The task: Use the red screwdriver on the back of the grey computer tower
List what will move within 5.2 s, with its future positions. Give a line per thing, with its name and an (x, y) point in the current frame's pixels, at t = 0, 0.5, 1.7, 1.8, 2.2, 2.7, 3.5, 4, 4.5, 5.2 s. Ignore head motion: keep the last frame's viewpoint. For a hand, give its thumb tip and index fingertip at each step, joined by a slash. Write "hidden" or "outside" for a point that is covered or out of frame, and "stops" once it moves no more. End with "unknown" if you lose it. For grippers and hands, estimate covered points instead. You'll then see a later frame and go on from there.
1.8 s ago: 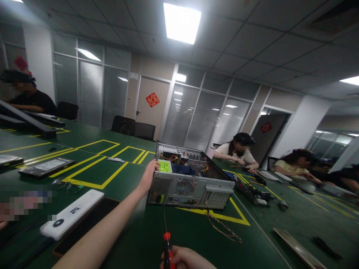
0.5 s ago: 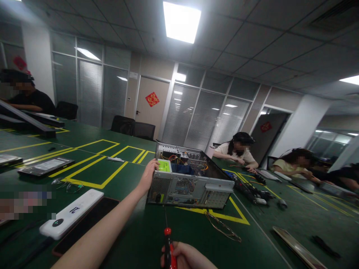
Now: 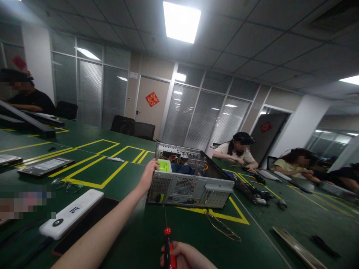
red and black screwdriver: (168, 239) (166, 237) (172, 236) (173, 235) (171, 236) (171, 236) (171, 236) (173, 235) stops
right hand: (173, 253)/(164, 249) (167, 251)/(164, 245) (168, 237)/(167, 248) (171, 236)/(167, 248) (174, 234)/(166, 244) (173, 234)/(165, 243) (171, 234)/(164, 244) (176, 232)/(167, 241) stops

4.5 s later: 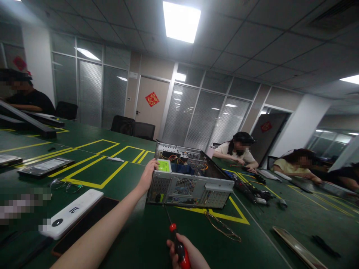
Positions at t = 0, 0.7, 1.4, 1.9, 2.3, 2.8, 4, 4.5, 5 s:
red and black screwdriver: (175, 235) (175, 235) (173, 231) (181, 221) stops
right hand: (175, 232)/(170, 239) (174, 232)/(169, 242) (173, 227)/(167, 237) (185, 218)/(174, 221) (186, 219)/(179, 221) (185, 218)/(171, 218) (183, 226)/(177, 233) (186, 219)/(173, 225) (184, 220)/(176, 230)

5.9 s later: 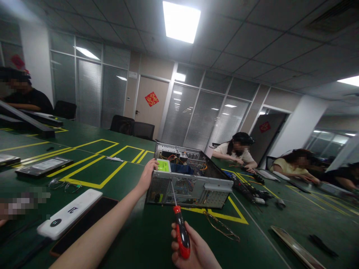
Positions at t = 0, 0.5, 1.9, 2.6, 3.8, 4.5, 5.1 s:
red and black screwdriver: (179, 218) (180, 218) (179, 218) (179, 218) (175, 215) (162, 213) (163, 216)
right hand: (183, 220)/(173, 225) (184, 226)/(178, 231) (186, 222)/(174, 225) (186, 220)/(174, 224) (179, 210)/(170, 217) (163, 208)/(156, 212) (163, 211)/(155, 215)

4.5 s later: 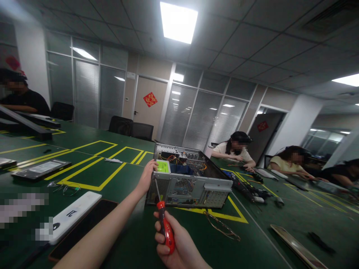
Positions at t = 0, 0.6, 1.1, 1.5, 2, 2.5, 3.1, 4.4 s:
red and black screwdriver: (163, 214) (163, 217) (163, 216) (159, 215) (155, 213) (157, 214) (162, 213) (151, 214)
right hand: (163, 209)/(156, 213) (163, 212)/(155, 216) (164, 210)/(157, 216) (164, 220)/(155, 215) (156, 240)/(149, 220) (164, 229)/(154, 217) (163, 222)/(156, 230) (160, 236)/(147, 221)

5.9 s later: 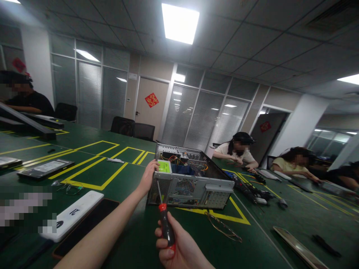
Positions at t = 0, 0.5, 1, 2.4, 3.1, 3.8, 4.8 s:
right hand: (166, 211)/(160, 224) (169, 212)/(156, 222) (169, 212)/(160, 223) (170, 212)/(159, 221) (167, 214)/(159, 222) (162, 219)/(157, 224) (164, 215)/(157, 223)

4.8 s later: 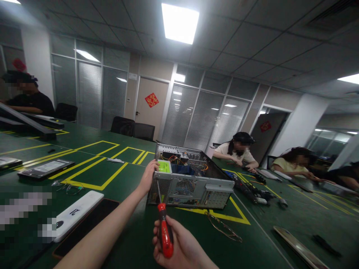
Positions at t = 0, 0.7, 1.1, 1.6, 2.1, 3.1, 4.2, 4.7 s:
red and black screwdriver: (163, 217) (162, 216) (163, 216) (163, 216) (165, 216) (161, 216) (148, 239) (149, 238)
right hand: (164, 215)/(157, 223) (167, 216)/(156, 225) (164, 219)/(157, 225) (166, 215)/(156, 223) (165, 216)/(161, 225) (163, 215)/(156, 221) (147, 240)/(141, 248) (147, 239)/(141, 247)

